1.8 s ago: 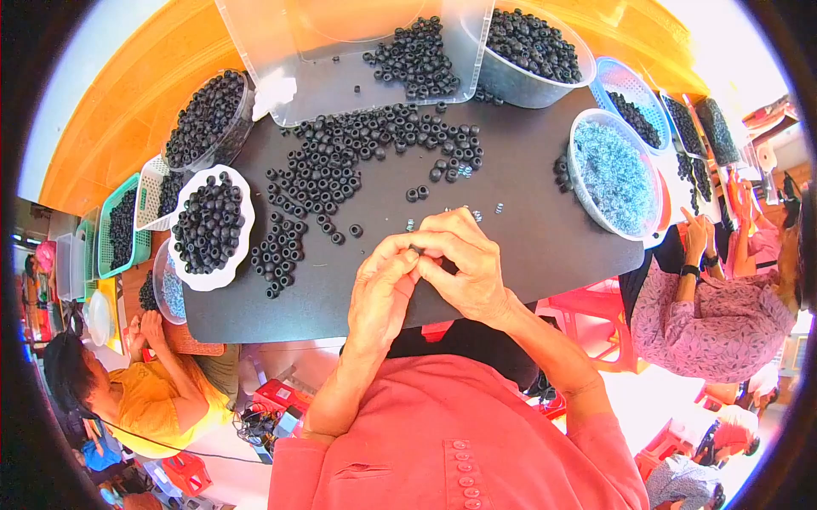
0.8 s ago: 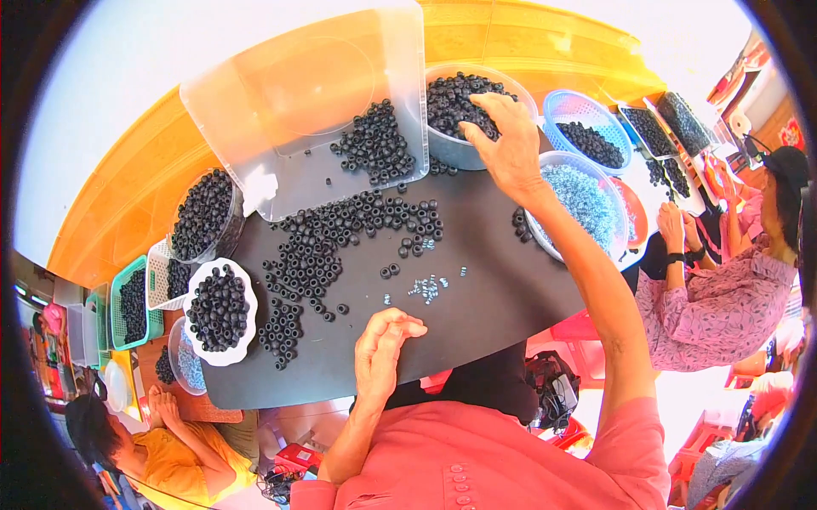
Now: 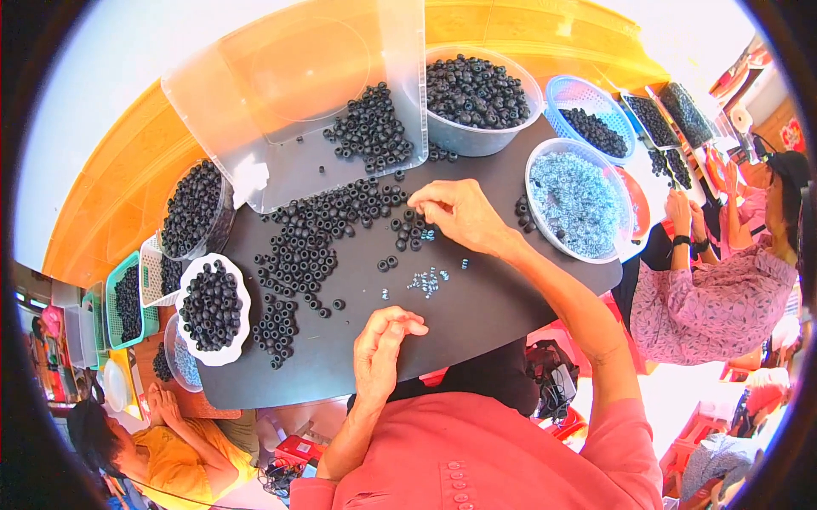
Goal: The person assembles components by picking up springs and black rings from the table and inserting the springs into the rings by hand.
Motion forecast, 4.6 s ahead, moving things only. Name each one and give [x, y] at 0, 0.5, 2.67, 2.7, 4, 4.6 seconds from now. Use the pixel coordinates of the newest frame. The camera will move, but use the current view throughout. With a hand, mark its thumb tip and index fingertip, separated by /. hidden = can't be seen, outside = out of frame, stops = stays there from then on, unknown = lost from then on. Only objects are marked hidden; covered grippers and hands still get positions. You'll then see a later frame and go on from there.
left hand: [395, 324]/[408, 317] [394, 325]/[406, 315] [424, 291]/[424, 280] [424, 290]/[424, 278] [420, 302]/[419, 285] [424, 300]/[425, 283]
right hand: [426, 209]/[414, 205] [436, 233]/[426, 230] [434, 287]/[432, 279] [434, 288]/[432, 280] [448, 275]/[440, 269] [438, 291]/[434, 283]

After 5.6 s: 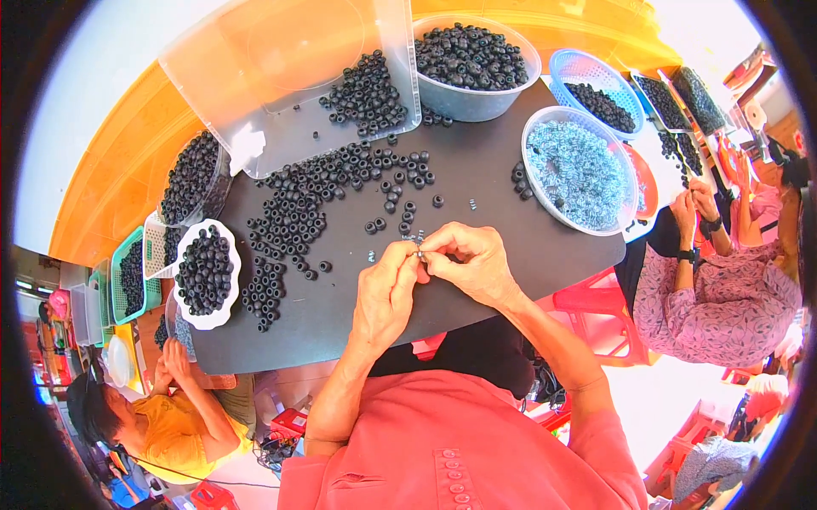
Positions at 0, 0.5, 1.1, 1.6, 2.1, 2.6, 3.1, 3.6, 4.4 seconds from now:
left hand: [413, 263]/[416, 252] [415, 260]/[420, 242] [416, 250]/[421, 250] [419, 252]/[420, 234] [416, 255]/[418, 238] [421, 257]/[421, 243] [422, 257]/[423, 240] stops

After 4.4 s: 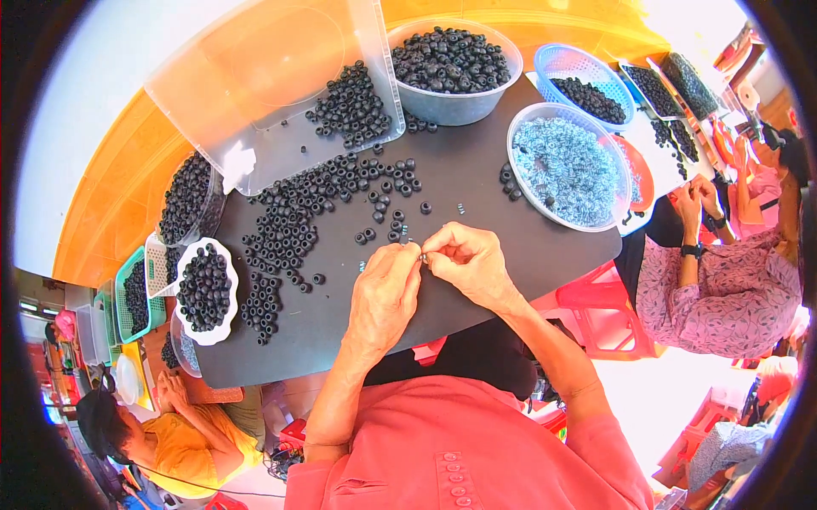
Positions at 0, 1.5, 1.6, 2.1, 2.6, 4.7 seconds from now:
left hand: [412, 269]/[415, 245] [412, 263]/[412, 244] [414, 263]/[413, 244] [414, 266]/[415, 245] [413, 258]/[416, 255] [384, 278]/[382, 258]

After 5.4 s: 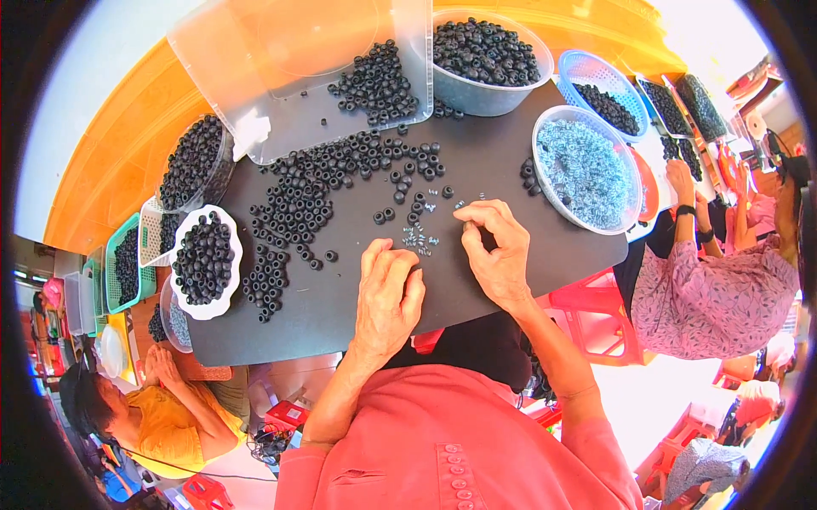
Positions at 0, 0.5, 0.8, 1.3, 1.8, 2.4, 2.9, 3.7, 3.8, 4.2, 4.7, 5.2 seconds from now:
small metal spring: hidden hidden [426, 226] [420, 243] [416, 246] [421, 243] hidden hidden hidden hidden hidden hidden
left hand: [413, 272]/[415, 262] [419, 272]/[419, 262] [410, 264]/[411, 245] [410, 255]/[411, 242] [412, 254]/[409, 239] [413, 234]/[422, 236] [416, 242]/[417, 231] [403, 246]/[407, 226] [414, 254]/[420, 232] [421, 250]/[420, 235] stops
right hand: [467, 228]/[461, 217] [440, 215]/[435, 206] [434, 236]/[435, 226] [431, 246]/[426, 242] [426, 249]/[423, 241] [429, 248]/[432, 239] [448, 222]/[445, 215] [444, 244]/[438, 232] [440, 248]/[436, 235] [439, 244]/[433, 236] [432, 243]/[428, 235] [433, 240]/[431, 237]

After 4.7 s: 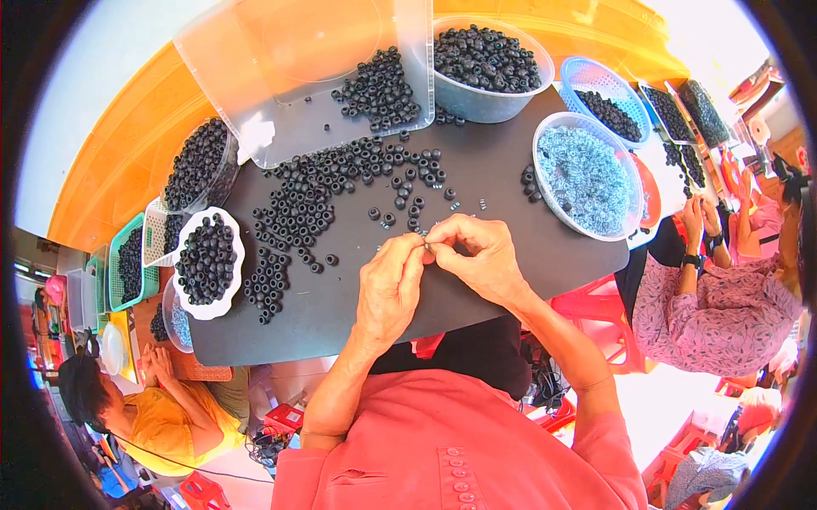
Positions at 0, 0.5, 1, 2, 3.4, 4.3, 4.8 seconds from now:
left hand: [419, 253]/[420, 239] [420, 256]/[422, 240] [411, 246]/[416, 242] [363, 252]/[373, 244] [413, 271]/[410, 253] [394, 282]/[396, 268] [394, 269]/[400, 261]
right hand: [430, 249]/[427, 241] [432, 246]/[430, 243] [437, 250]/[439, 244] [443, 215]/[443, 209] [478, 206]/[468, 191] [421, 183]/[409, 175] [417, 193]/[414, 186]

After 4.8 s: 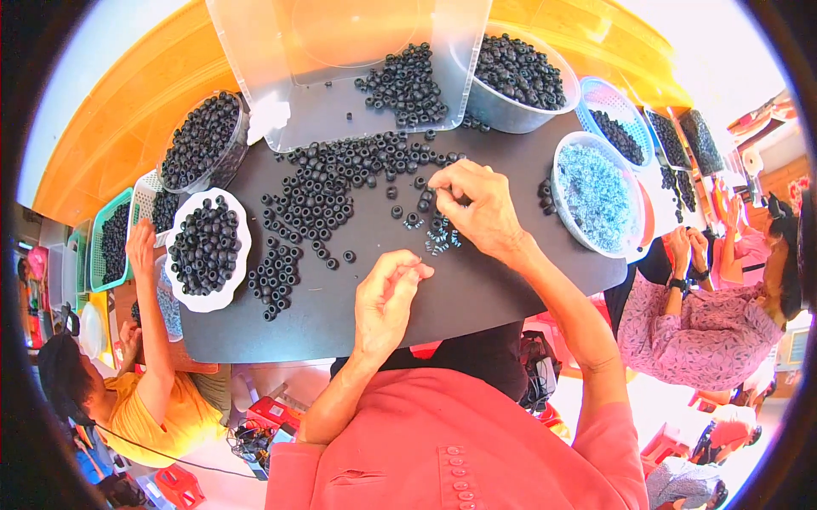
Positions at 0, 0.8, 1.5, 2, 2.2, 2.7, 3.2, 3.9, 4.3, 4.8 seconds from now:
black plastic ring: hidden hidden [399, 260] [410, 279] [406, 280] [411, 277] [412, 273] [401, 276] [394, 284] [399, 283]
left hand: [413, 271]/[419, 263] [412, 275]/[417, 262] [390, 269]/[389, 251] [408, 284]/[413, 273] [402, 286]/[407, 272] [408, 284]/[413, 271] [411, 280]/[411, 270] [399, 282]/[406, 270] [392, 288]/[397, 279] [398, 289]/[403, 281]
right hand: [442, 196]/[440, 189] [366, 207]/[357, 194] [405, 272]/[399, 250] [442, 248]/[442, 246] [466, 197]/[464, 187] [457, 203]/[458, 194] [429, 275]/[421, 267] [415, 271]/[408, 266] [358, 185]/[348, 161] [377, 196]/[372, 185]

